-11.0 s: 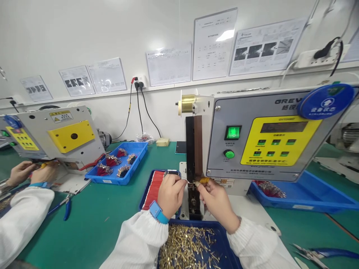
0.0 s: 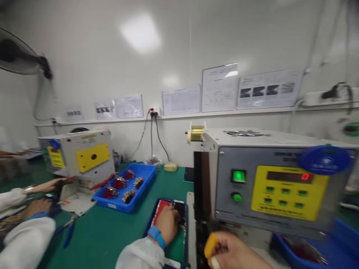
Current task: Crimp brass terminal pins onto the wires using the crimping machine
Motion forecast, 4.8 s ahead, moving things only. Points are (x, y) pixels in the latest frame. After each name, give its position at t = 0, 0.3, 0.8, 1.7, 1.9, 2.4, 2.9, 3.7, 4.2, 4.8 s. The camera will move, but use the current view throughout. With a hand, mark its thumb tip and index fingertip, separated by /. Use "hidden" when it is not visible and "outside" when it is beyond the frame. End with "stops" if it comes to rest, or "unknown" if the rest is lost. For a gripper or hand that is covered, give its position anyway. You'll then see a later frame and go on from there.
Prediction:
brass terminal pin: hidden (211, 242) (205, 231) (204, 227) stops
short red, black and green wires: hidden (182, 224) (183, 226) (183, 226) (181, 225) (182, 226) (186, 221) (194, 219) stops
left hand: (176, 219)/(180, 223) (177, 214)/(180, 220) (177, 215)/(180, 221) (176, 216)/(180, 220) (177, 216)/(180, 220) (177, 216)/(180, 220) (183, 211)/(185, 217) (188, 217)/(193, 220) stops
right hand: (211, 260)/(210, 254) (208, 239)/(208, 239) (205, 226)/(211, 235) (206, 221)/(212, 239) (205, 221)/(209, 238) (204, 220)/(209, 233) (206, 221)/(209, 232) (205, 220)/(210, 229) (205, 220)/(209, 232) (205, 220)/(210, 232)

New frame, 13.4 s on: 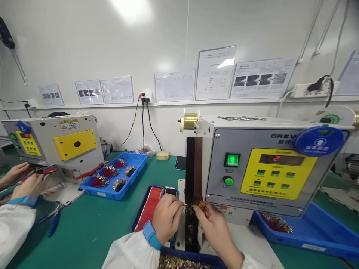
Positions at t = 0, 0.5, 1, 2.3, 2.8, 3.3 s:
brass terminal pin: (192, 206) (222, 221) (218, 228) hidden hidden hidden
short red, black and green wires: (186, 205) (213, 219) (210, 223) hidden hidden hidden
left hand: (180, 206)/(184, 206) (179, 203)/(181, 209) (180, 204)/(181, 211) (180, 205)/(181, 212) (158, 196)/(162, 192) (149, 196)/(152, 200)
right hand: (194, 204)/(197, 212) (222, 217)/(224, 223) (223, 227)/(218, 225) outside unknown

